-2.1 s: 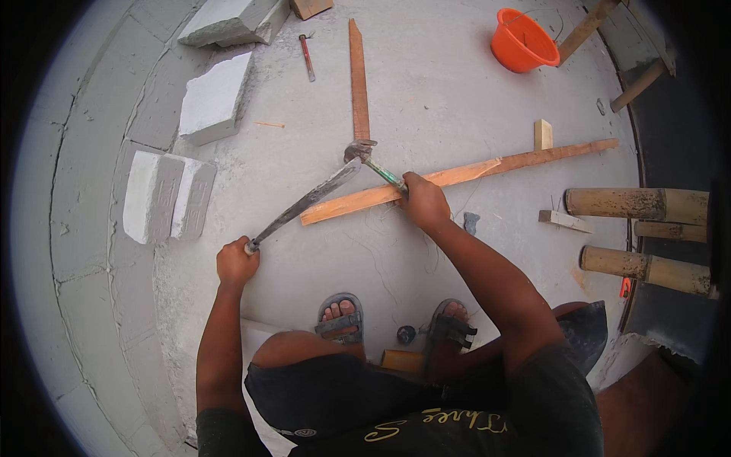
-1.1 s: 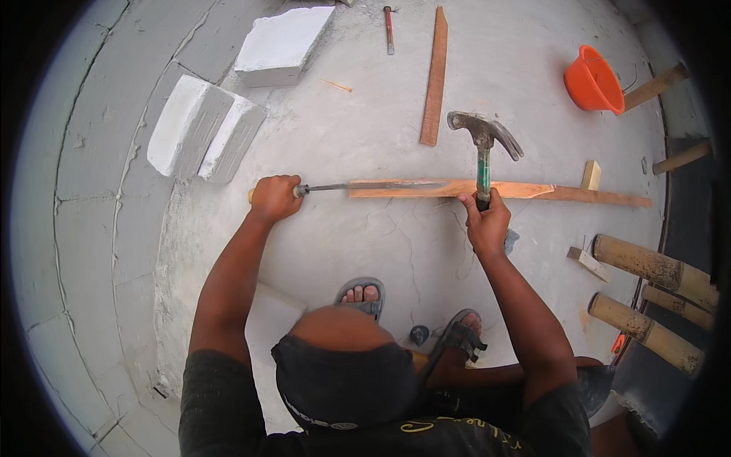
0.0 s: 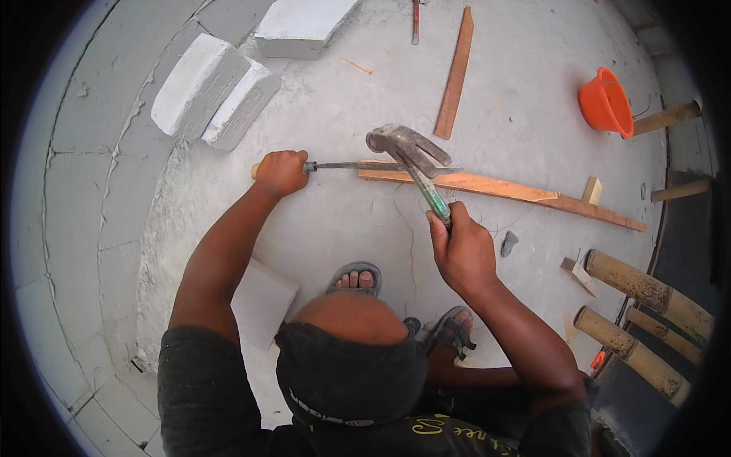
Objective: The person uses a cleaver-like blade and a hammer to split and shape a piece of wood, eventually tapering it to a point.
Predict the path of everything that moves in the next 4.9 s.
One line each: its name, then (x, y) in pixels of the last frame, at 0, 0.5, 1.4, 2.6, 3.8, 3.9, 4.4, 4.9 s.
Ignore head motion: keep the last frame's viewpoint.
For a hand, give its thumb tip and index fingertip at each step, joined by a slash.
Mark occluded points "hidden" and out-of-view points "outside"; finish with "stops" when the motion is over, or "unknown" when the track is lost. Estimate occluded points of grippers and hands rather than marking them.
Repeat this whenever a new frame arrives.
machete with wooden handle: (356, 166) (355, 165) (361, 163) (397, 147) (379, 172) (365, 154) (374, 188) (383, 157)
claw hammer with green and black handle: (432, 194) (441, 190) (425, 200) (471, 272) stops
long reddish wooden plank: (508, 190) (508, 190) (508, 190) (508, 190) (524, 231) (524, 231) (507, 229) (481, 212)
left hand: (301, 170)/(297, 166) (301, 170)/(298, 166) (304, 164)/(301, 159) (339, 185)/(332, 179) (319, 200)/(314, 179) (315, 196)/(306, 176) (328, 210)/(318, 193) (329, 192)/(319, 174)
right hand: (432, 220)/(449, 226) (436, 213)/(452, 222) (425, 216)/(440, 220) (483, 283)/(499, 287) (396, 217)/(397, 199) (405, 222)/(409, 195) (457, 226)/(459, 212) (477, 213)/(477, 203)

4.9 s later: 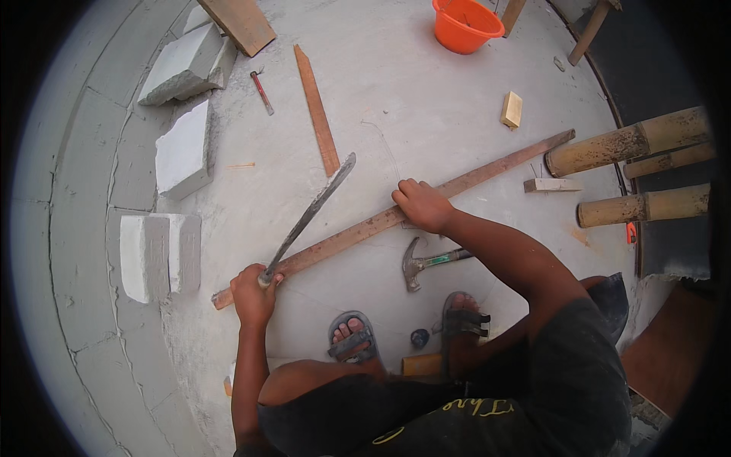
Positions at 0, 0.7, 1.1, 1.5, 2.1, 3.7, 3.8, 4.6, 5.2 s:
machete with wooden handle: (302, 224) (269, 238) (383, 228) (314, 243) (302, 263) stops
claw hammer with green and black handle: (436, 259) (436, 259) (436, 259) (436, 259) (440, 258) (339, 273) (347, 273) (352, 275) (347, 267)
long reddish wooden plank: (400, 214) (392, 214) (443, 195) (448, 193) (437, 198) stops
left hand: (280, 277)/(264, 269) (261, 286)/(244, 279) (339, 268)/(324, 257) (277, 280)/(261, 284) (262, 290)/(254, 290) (259, 294)/(258, 288) (259, 293)/(258, 287) (259, 288)/(259, 284) (263, 284)/(262, 280)
right hand: (407, 211)/(402, 204) (428, 205)/(419, 200) (495, 176)/(487, 165) (492, 180)/(487, 162) (449, 244)/(448, 220) (325, 300)/(325, 280) (332, 295)/(333, 277) (323, 306)/(329, 293) (356, 282)/(359, 270)

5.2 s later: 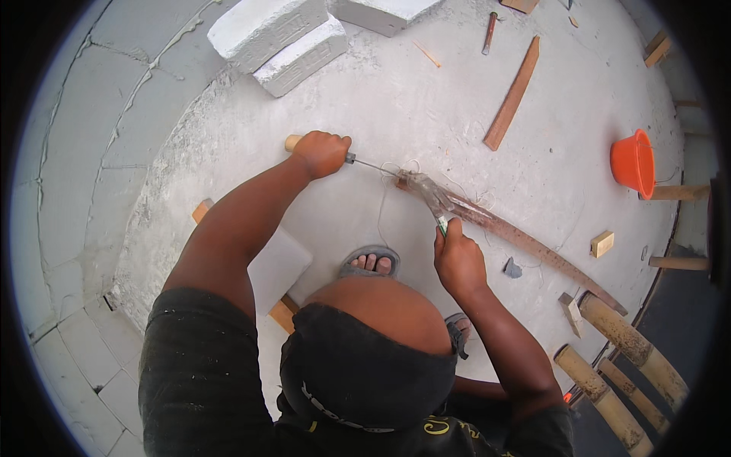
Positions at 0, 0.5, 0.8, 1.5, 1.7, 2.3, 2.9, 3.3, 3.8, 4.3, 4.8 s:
machete with wooden handle: (386, 171) (384, 166) (386, 171) (388, 171) (392, 175) (392, 170) (415, 181) (416, 191) (471, 151) (450, 167) (471, 175)
claw hammer with green and black handle: (440, 219) (437, 214) (443, 222) (492, 241) (448, 222) (471, 231) (529, 266) (517, 275) (512, 258) (533, 269) (516, 341)
long reddish wooden plank: (520, 238) (520, 238) (520, 238) (520, 238) (520, 238) (520, 238) (520, 238) (535, 234) (539, 233) (542, 238) (535, 248)
left hand: (335, 153)/(337, 150) (335, 153)/(337, 150) (338, 150)/(339, 147) (336, 151)/(337, 148) (338, 152)/(340, 150) (333, 153)/(334, 150) (322, 183)/(320, 171) (318, 189)/(314, 179) (325, 163)/(313, 156) (350, 215)/(335, 206) (389, 250)/(398, 225)
right hand: (437, 239)/(450, 232) (434, 231)/(449, 232) (438, 233)/(452, 230) (450, 236)/(459, 223) (444, 231)/(458, 234) (465, 241)/(479, 243) (525, 273)/(534, 277) (519, 281)/(528, 284) (512, 267)/(520, 269) (530, 272)/(536, 280) (512, 340)/(514, 352)

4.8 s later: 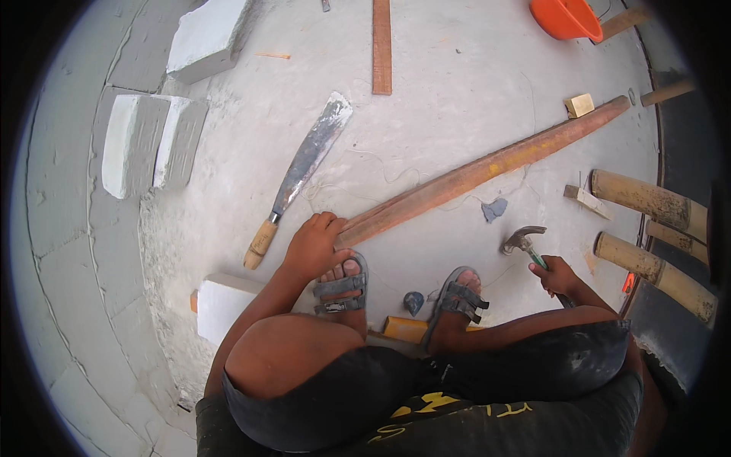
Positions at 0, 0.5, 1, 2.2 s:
claw hammer with green and black handle: (539, 260) (542, 255) (540, 254) (600, 394)
long reddish wooden plank: (491, 167) (489, 169) (477, 160) (606, 188)
left hand: (349, 251)/(343, 223) (345, 252)/(344, 227) (329, 218)/(339, 221) outside/(425, 283)
right hand: (532, 265)/(542, 275) (536, 257)/(545, 269) (534, 258)/(541, 269) (539, 339)/(656, 278)

